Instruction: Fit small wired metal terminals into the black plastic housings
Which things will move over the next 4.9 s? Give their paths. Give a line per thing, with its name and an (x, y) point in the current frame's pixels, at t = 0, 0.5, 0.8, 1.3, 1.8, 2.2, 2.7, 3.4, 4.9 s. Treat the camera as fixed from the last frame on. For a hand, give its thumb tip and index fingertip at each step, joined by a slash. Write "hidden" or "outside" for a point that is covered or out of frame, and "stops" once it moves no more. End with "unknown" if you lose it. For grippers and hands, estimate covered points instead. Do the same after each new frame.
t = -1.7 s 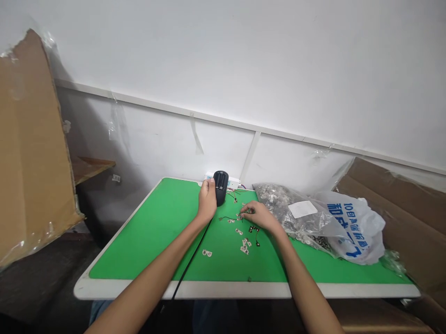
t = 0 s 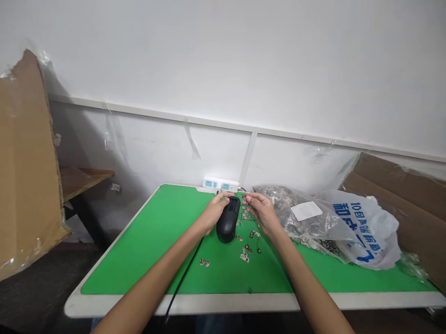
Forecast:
black plastic mouse-shaped housing: (228, 220) (233, 226) (232, 227) (231, 228) (231, 230) (231, 227) (237, 219) stops
small wired metal terminal: (244, 197) (237, 203) (235, 204) (238, 205) (237, 208) (241, 205) hidden hidden hidden
left hand: (231, 200)/(235, 196) (235, 203)/(236, 202) (235, 200)/(234, 203) (235, 202)/(232, 204) (234, 205)/(234, 207) (237, 202)/(235, 203) (244, 213)/(245, 206) (244, 216)/(247, 207) (237, 210)/(242, 196)
right hand: (246, 197)/(246, 196) (238, 202)/(238, 204) (236, 204)/(236, 205) (237, 204)/(237, 204) (237, 207)/(239, 209) (243, 201)/(240, 206) (244, 215)/(241, 216) (245, 214)/(243, 217) (237, 213)/(235, 217)

